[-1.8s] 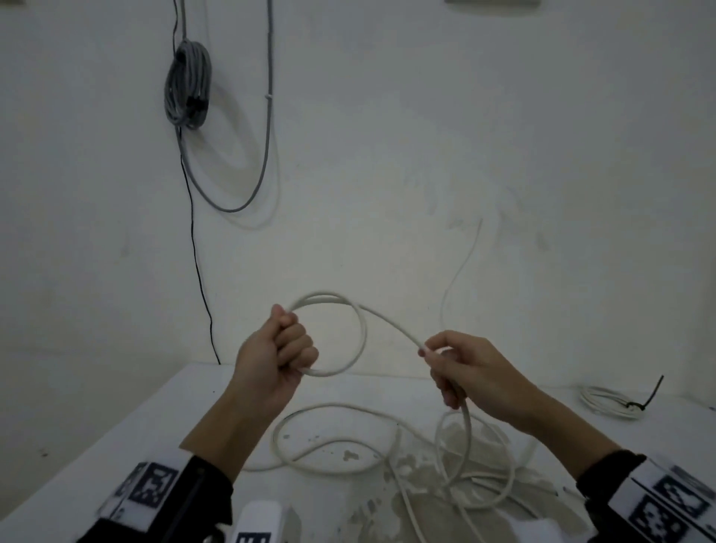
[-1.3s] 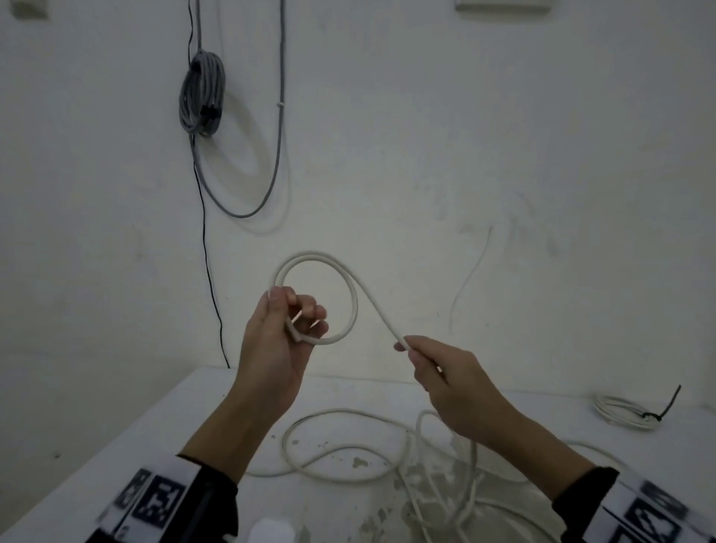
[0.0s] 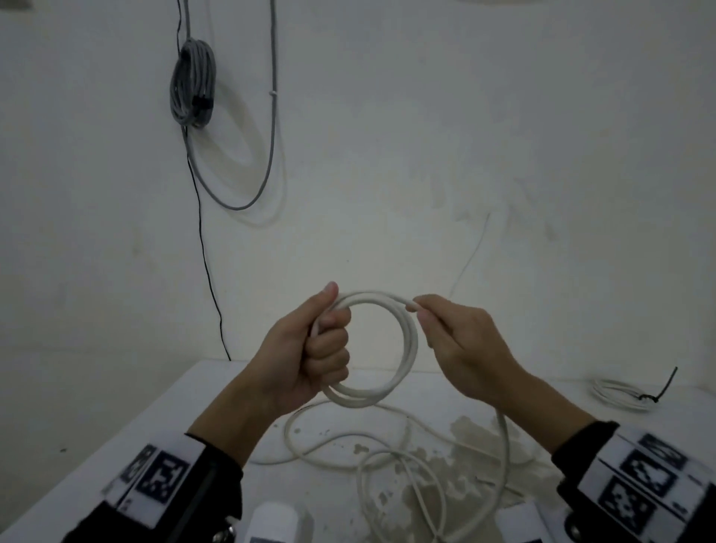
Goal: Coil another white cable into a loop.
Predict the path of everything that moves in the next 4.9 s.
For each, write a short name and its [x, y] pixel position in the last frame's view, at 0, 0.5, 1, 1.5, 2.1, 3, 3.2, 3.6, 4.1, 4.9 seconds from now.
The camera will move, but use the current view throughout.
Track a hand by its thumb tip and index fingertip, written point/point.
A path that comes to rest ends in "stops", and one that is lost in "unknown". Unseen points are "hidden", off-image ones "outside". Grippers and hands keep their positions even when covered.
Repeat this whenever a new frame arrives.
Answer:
white cable: [367, 348] [355, 320] [378, 326] [370, 351] [377, 409] [393, 448] [393, 449] [392, 426] [390, 401] [391, 394]
left hand: [344, 274]/[324, 324] [308, 270]/[327, 302] [346, 299]/[380, 334] [322, 291]/[321, 347] [362, 327]/[328, 373] [376, 321]/[377, 400] [382, 328]/[380, 396] [382, 330]/[397, 378] [360, 336]/[382, 340] [363, 340]/[376, 374]
right hand: [421, 309]/[407, 317] [380, 363]/[355, 358] [390, 361]/[397, 352] [428, 292]/[384, 318] [408, 336]/[378, 346] [387, 378]/[368, 350] [387, 377]/[396, 394] [396, 356]/[399, 374] [404, 342]/[416, 369] [411, 330]/[403, 337]

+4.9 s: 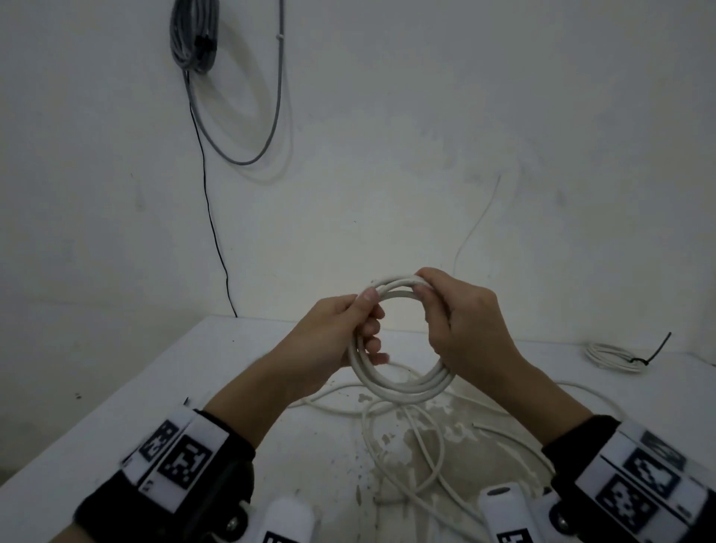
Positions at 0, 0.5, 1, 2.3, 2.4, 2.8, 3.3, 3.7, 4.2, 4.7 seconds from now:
white cable: [402, 339] [389, 363] [299, 403] [185, 421] [188, 424] [167, 420] [177, 435] [117, 480] [102, 490] [216, 434]
black zip tie: hidden hidden hidden hidden hidden hidden hidden hidden [182, 436] [261, 325]
left hand: [376, 288]/[387, 320] [361, 310]/[337, 329] [273, 323]/[302, 339] [125, 367]/[158, 384] [131, 365]/[166, 378] [148, 360]/[166, 377] [134, 371]/[165, 407] [121, 408]/[123, 441] [107, 415]/[111, 447] [216, 374]/[218, 405]
right hand: [423, 279]/[414, 287] [399, 305]/[395, 315] [312, 342]/[295, 357] [186, 366]/[186, 380] [186, 367]/[195, 383] [177, 365]/[172, 374] [181, 379]/[195, 384] [145, 397]/[132, 429] [193, 446]/[197, 447] [275, 355]/[271, 357]

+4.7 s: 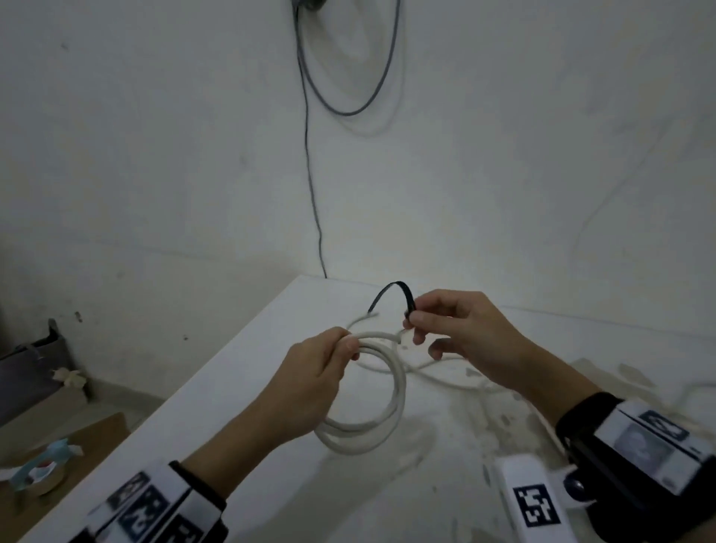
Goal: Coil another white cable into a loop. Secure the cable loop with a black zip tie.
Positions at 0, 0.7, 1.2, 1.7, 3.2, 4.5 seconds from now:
white cable: [358, 394] [496, 396] [518, 405] [506, 399] [531, 375] [545, 391]
black zip tie: [396, 287] [591, 327] [533, 354] [523, 371] [541, 324] [559, 333]
left hand: [355, 333]/[357, 365] [519, 356]/[506, 374] [526, 346]/[518, 370] [522, 339]/[528, 361] [507, 304]/[528, 321] [544, 315]/[549, 348]
right hand: [411, 319]/[407, 321] [577, 338]/[605, 349] [554, 283]/[549, 307] [526, 305]/[519, 323] [539, 307]/[535, 335] [552, 319]/[537, 328]

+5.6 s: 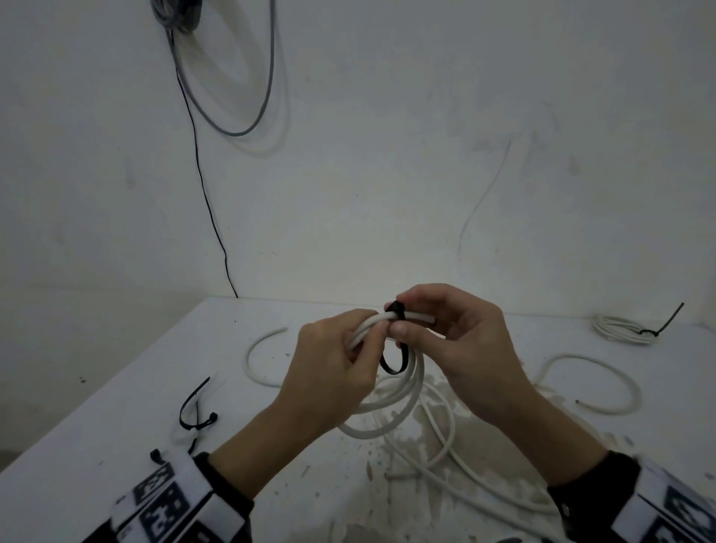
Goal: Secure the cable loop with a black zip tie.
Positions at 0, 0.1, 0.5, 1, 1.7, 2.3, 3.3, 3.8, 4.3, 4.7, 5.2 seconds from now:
white cable: [380, 377] [382, 377] [380, 387] [388, 387] [380, 374] [375, 367] [378, 378] [377, 373] [390, 342] [407, 348] [399, 327]
black zip tie: [396, 338] [396, 338] [406, 349] [397, 349] [387, 323] [394, 336] [415, 361] [413, 384] [403, 358] [429, 393] [418, 333]
left hand: [386, 322]/[394, 327] [387, 321]/[397, 324] [393, 334]/[404, 332] [389, 325]/[401, 331] [374, 312]/[381, 337] [389, 323]/[407, 311] [369, 370]/[386, 358] [353, 370]/[383, 359] [393, 347]/[401, 309] [399, 355]/[412, 330] [403, 332]/[400, 311]
right hand: [391, 332]/[397, 307] [392, 330]/[399, 308] [395, 335]/[400, 318] [391, 332]/[406, 319] [385, 334]/[379, 299] [403, 322]/[400, 307] [449, 319]/[455, 333] [397, 364]/[415, 410] [414, 365]/[376, 370] [409, 371]/[400, 392] [418, 335]/[408, 355]

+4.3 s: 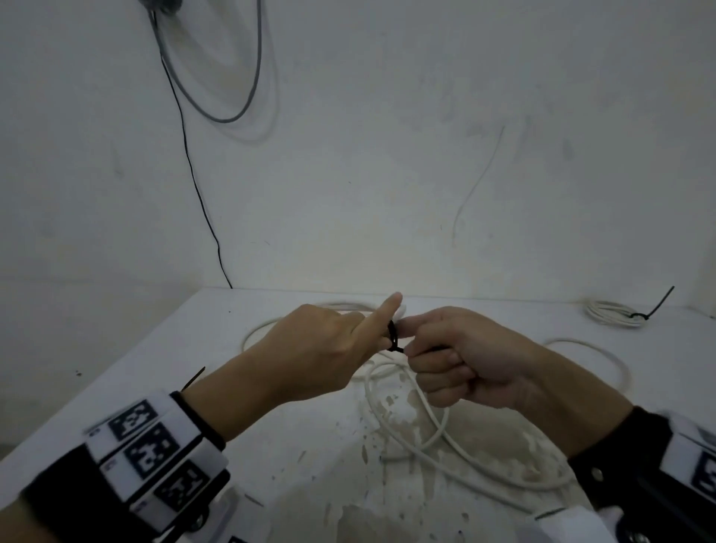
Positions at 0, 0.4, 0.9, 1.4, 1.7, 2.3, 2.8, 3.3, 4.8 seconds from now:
white cable: [383, 327] [399, 333] [390, 312] [392, 313] [387, 322] [394, 320] [363, 362] [379, 309] [509, 301]
black zip tie: [396, 343] [422, 376] [410, 318] [409, 315] [419, 322] [413, 319] [420, 347] [389, 323] [515, 213]
left hand: [386, 331]/[393, 294] [391, 340]/[404, 315] [395, 317]/[392, 296] [403, 321]/[397, 295] [395, 312]/[400, 307] [381, 304]/[397, 305] [400, 328]/[404, 363] [386, 311]/[376, 344] [483, 339]/[477, 317]
right hand: [407, 349]/[369, 355] [401, 356]/[393, 376] [410, 319]/[401, 340] [411, 313]/[429, 343] [413, 306]/[431, 335] [410, 312]/[437, 336] [409, 341]/[412, 363] [393, 330]/[405, 350] [545, 320]/[538, 326]

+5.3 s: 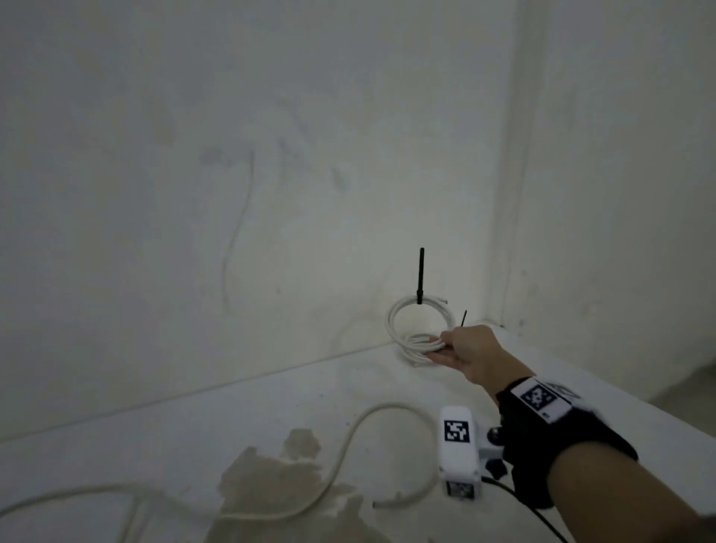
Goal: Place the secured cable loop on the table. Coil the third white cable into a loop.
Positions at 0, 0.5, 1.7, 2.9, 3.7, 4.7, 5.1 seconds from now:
white cable: outside outside outside [27, 469] outside outside outside

